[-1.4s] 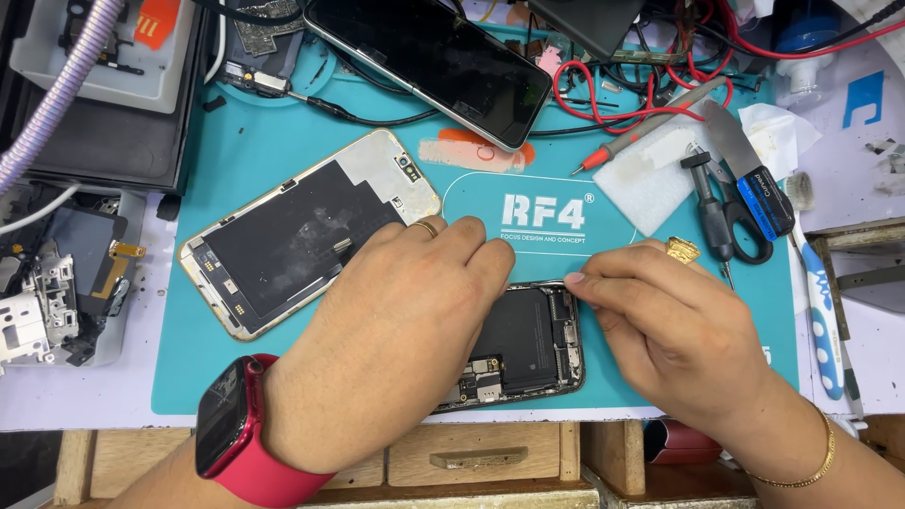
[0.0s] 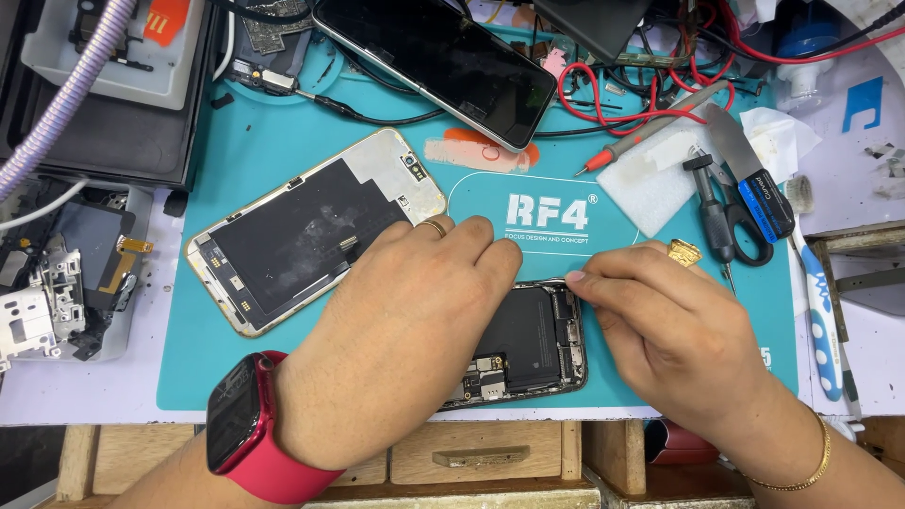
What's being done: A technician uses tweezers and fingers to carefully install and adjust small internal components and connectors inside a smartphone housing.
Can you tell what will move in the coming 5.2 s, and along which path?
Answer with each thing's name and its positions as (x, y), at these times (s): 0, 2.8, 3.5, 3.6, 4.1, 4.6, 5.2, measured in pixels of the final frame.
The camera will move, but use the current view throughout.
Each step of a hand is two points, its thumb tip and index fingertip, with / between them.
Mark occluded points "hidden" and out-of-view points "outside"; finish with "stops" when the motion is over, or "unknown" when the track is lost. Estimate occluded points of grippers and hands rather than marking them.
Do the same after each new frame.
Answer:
curved metal tweezers: hidden (640, 247) (667, 242) (665, 246) (621, 260) (609, 264) (603, 263)
open smartphone housing with battery: (489, 346) (474, 340) (499, 316) (502, 314) (515, 318) stops
right hand: (605, 283)/(576, 286) (644, 259)/(630, 236) (661, 249)/(653, 220) (657, 255)/(648, 226) (646, 273)/(633, 261) (633, 273)/(623, 262) (622, 271)/(618, 265)

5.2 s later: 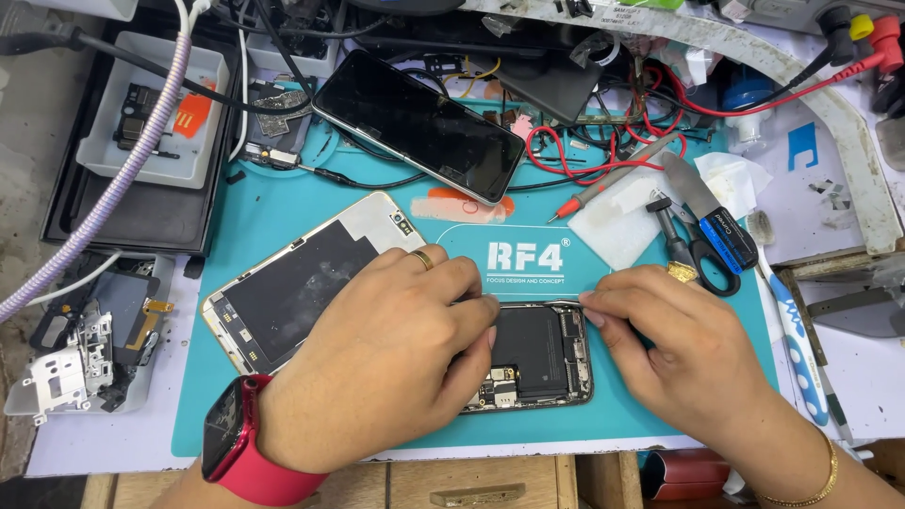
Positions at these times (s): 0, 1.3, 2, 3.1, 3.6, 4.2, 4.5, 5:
curved metal tweezers: (577, 304) (592, 308) (582, 306) (581, 308) (589, 310) (579, 370) (597, 320) (586, 308)
open smartphone housing with battery: (499, 358) (501, 358) (501, 359) (501, 360) (501, 360) (493, 357) (499, 359) (552, 359)
left hand: (489, 333)/(462, 344) (495, 335)/(466, 342) (496, 335)/(464, 344) (497, 338)/(464, 343) (498, 339)/(464, 343) (559, 376)/(525, 392) (536, 368)/(499, 387) (537, 386)/(521, 378)
right hand: (594, 311)/(590, 305) (600, 314)/(592, 305) (599, 311)/(589, 304) (593, 315)/(582, 309) (601, 317)/(587, 308) (601, 372)/(589, 365) (613, 330)/(606, 313) (601, 314)/(596, 305)

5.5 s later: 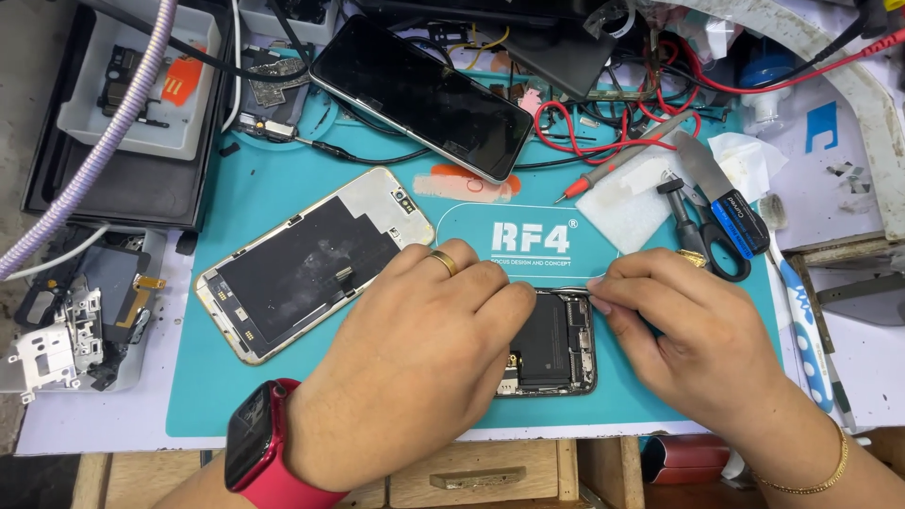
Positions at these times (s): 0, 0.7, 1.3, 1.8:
curved metal tweezers: (587, 291) (590, 295) (595, 300) (589, 358)
open smartphone housing with battery: (518, 344) (516, 346) (516, 349) (496, 348)
left hand: (496, 326)/(495, 329) (503, 328)/(496, 329) (500, 332)/(495, 330) (562, 359)/(541, 358)
right hand: (600, 299)/(595, 290) (599, 301)/(590, 293) (605, 305)/(594, 299) (611, 359)/(602, 341)

